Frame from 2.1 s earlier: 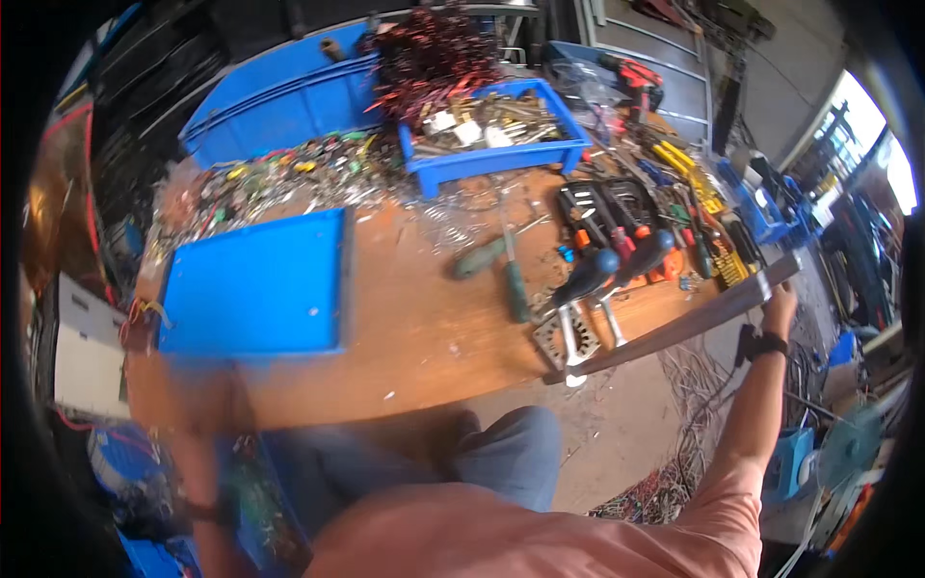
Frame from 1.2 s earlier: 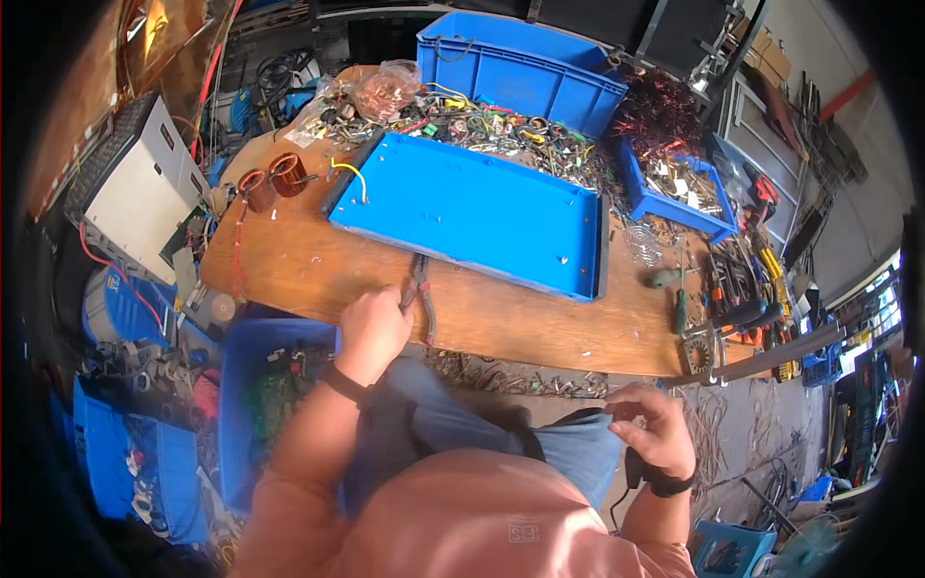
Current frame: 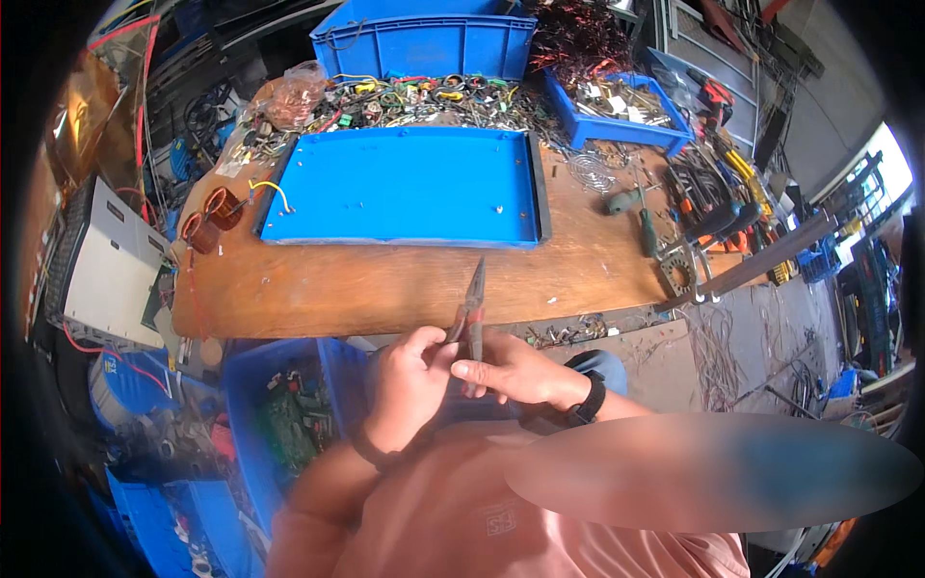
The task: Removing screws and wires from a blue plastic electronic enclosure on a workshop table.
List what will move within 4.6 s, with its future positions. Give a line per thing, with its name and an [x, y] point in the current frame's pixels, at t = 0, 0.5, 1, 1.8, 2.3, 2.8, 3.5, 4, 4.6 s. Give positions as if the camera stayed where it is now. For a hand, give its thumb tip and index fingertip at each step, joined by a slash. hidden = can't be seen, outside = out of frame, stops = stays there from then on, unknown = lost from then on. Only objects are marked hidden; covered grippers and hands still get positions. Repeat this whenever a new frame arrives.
blue enclosure panel with black end caps: [405, 185] [405, 185] [402, 190] [408, 171] [415, 166] [412, 171] [412, 170] [405, 176] [428, 96]
red and gray needle-nose pliers: [473, 311] [525, 311] [556, 314] [546, 318] [486, 326] [547, 277] [463, 268] stops
left hand: [451, 347]/[442, 340] [315, 268]/[302, 261] [253, 223]/[269, 236] [243, 199]/[253, 202] [251, 193]/[259, 193] [251, 191]/[260, 193] [291, 217]/[251, 194] [289, 216]/[251, 194] [355, 269]/[342, 256]
right hand: [455, 366]/[448, 363] [525, 348]/[501, 345] [559, 353]/[532, 349] [548, 360]/[524, 352] [501, 372]/[480, 360] [549, 315]/[529, 311] [472, 283]/[487, 299] [390, 174]/[387, 143] [411, 97]/[426, 76]

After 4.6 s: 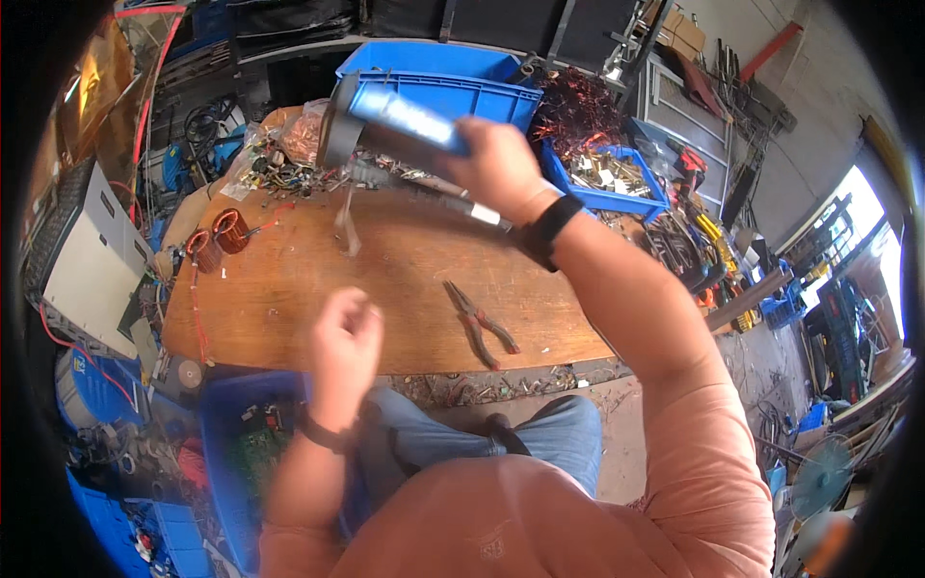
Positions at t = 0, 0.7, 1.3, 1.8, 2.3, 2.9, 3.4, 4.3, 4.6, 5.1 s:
blue enclosure panel with black end caps: [441, 156] [550, 162] [550, 146] [586, 151] [586, 177] [570, 150] [569, 151] [578, 168] stops
red and gray needle-nose pliers: [471, 316] [476, 319] [473, 315] [480, 305] [493, 300] [496, 312] [501, 280] hidden hidden hidden
left hand: [374, 313]/[361, 299] [480, 340]/[463, 342] [467, 328]/[458, 327] [467, 330]/[473, 313] [477, 325]/[464, 327] [473, 334]/[471, 336] [467, 293]/[459, 282] [492, 266]/[487, 251] [499, 265]/[495, 245] [493, 258]/[489, 241]
right hand: [442, 160]/[455, 143] [564, 163]/[580, 147] [558, 170]/[573, 147] [578, 160]/[576, 154] [587, 163]/[583, 157] [557, 167]/[565, 154] [560, 169]/[569, 151] [575, 165]/[572, 162] stops

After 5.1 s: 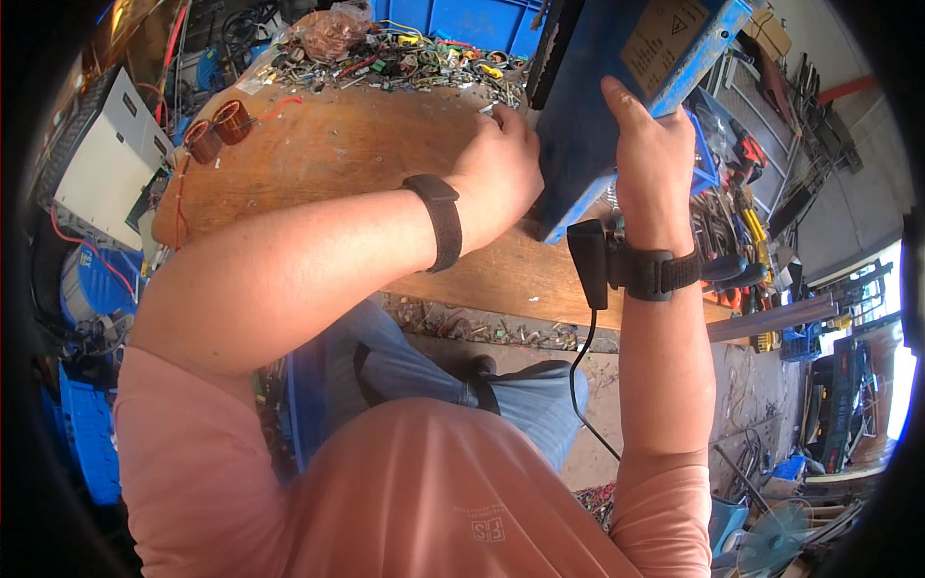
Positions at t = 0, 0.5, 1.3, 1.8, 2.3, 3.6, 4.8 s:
blue enclosure panel with black end caps: [610, 90] [589, 34] [616, 104] [614, 88] [610, 89] [588, 92] [598, 90]
left hand: [498, 181]/[498, 161] [497, 200]/[504, 167] [494, 196]/[496, 187] [495, 188]/[499, 174] [504, 199]/[510, 180] [526, 254]/[511, 284] [542, 243]/[545, 258]
right hand: [612, 83]/[612, 79] [572, 92]/[594, 71] [615, 93]/[614, 91] [615, 86]/[617, 85] [610, 85]/[615, 81] [595, 80]/[598, 80] [608, 76]/[612, 74]

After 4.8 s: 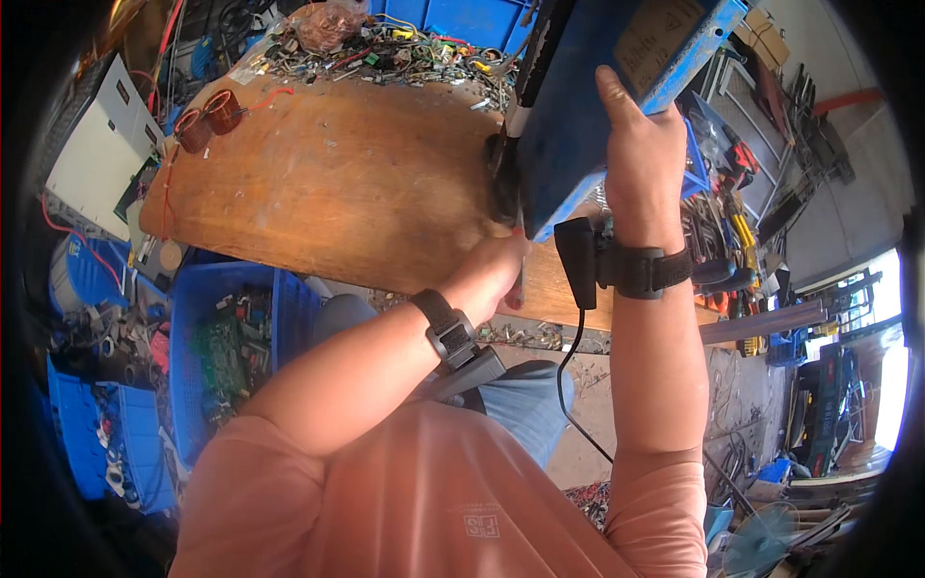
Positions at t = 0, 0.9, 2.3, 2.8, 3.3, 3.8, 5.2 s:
blue enclosure panel with black end caps: [593, 87] [593, 82] [606, 91] [594, 91] [588, 106] [592, 109] [578, 95]
red and gray needle-nose pliers: [517, 243] [533, 247] [501, 235] [492, 219] [491, 226] [515, 225] [523, 255]
left hand: [531, 238]/[533, 253] [545, 252]/[543, 273] [512, 225]/[508, 244] [482, 232]/[493, 216] [502, 203]/[514, 200] [533, 190]/[536, 192] [503, 286]/[544, 213]
right hand: [603, 73]/[607, 71] [602, 74]/[609, 70] [614, 69]/[611, 68] [609, 66]/[608, 66] [620, 66]/[616, 61] [626, 68]/[617, 63] [597, 65]/[595, 53]

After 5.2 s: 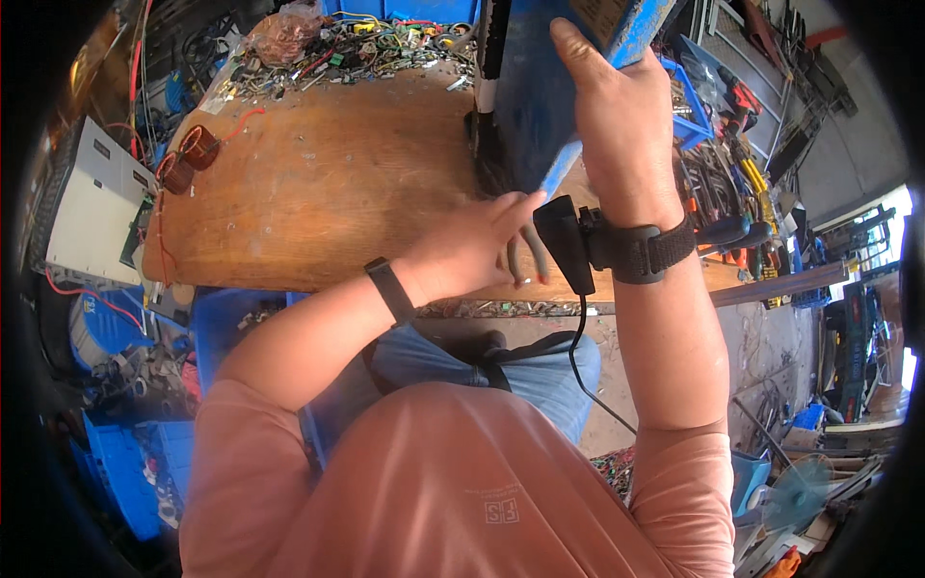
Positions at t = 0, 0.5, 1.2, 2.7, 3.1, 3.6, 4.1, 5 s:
blue enclosure panel with black end caps: [546, 65] [540, 67] [572, 52] [592, 57] [582, 64] [578, 59] [584, 59] [569, 57]
red and gray needle-nose pliers: [522, 238] [525, 265] [516, 246] [465, 200] [460, 221] [456, 221] [437, 220] [470, 201]
left hand: [506, 273]/[537, 193] [530, 275]/[537, 265] [549, 300]/[547, 292] [454, 201]/[455, 154] [436, 219]/[449, 170] [448, 255]/[474, 235] [427, 252]/[445, 211] [469, 183]/[495, 175]
right hand: [561, 27]/[558, 15] [557, 25]/[550, 16] [574, 31]/[574, 27] [609, 41]/[609, 41] [598, 39]/[596, 38] [589, 39]/[585, 36] [596, 43]/[588, 38] [578, 43]/[578, 35]

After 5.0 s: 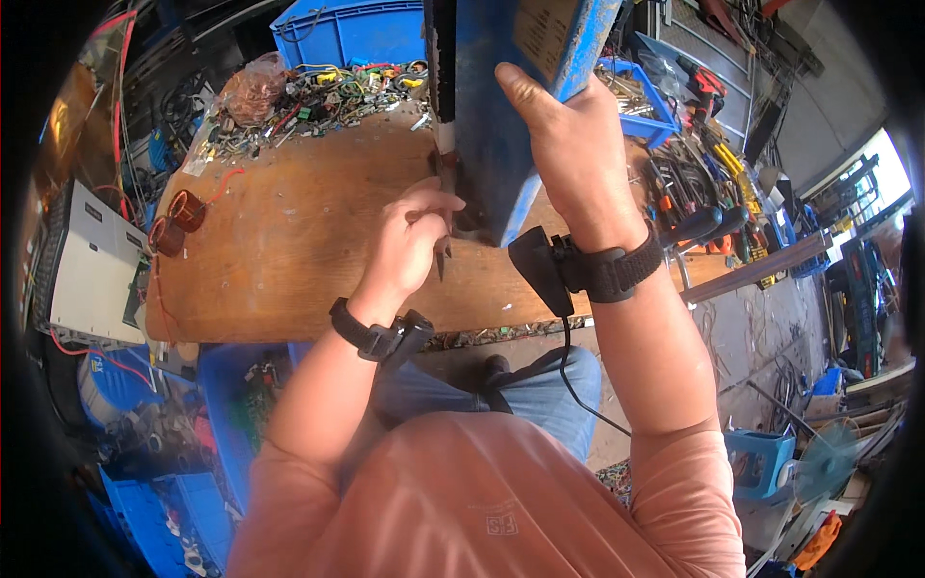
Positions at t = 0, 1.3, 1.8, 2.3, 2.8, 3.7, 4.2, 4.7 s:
blue enclosure panel with black end caps: [503, 87] [494, 77] [486, 85] [484, 110] [498, 119] [511, 74] [501, 67] [495, 72]
red and gray needle-nose pliers: [439, 238] [442, 232] [440, 241] [434, 207] [473, 239] [534, 225] [524, 223] [518, 220]
left hand: [435, 221]/[460, 210] [417, 201]/[444, 185] [414, 214]/[438, 194] [458, 214]/[454, 175] [494, 231]/[485, 199] [554, 268]/[541, 231] [550, 262]/[538, 228] [545, 247]/[518, 216]
right hand: [507, 71]/[509, 62] [488, 79]/[497, 64] [486, 81]/[495, 68] [488, 61]/[485, 55] [517, 52]/[509, 47] [543, 82]/[548, 58] [545, 78]/[541, 52] [547, 87]/[533, 51]

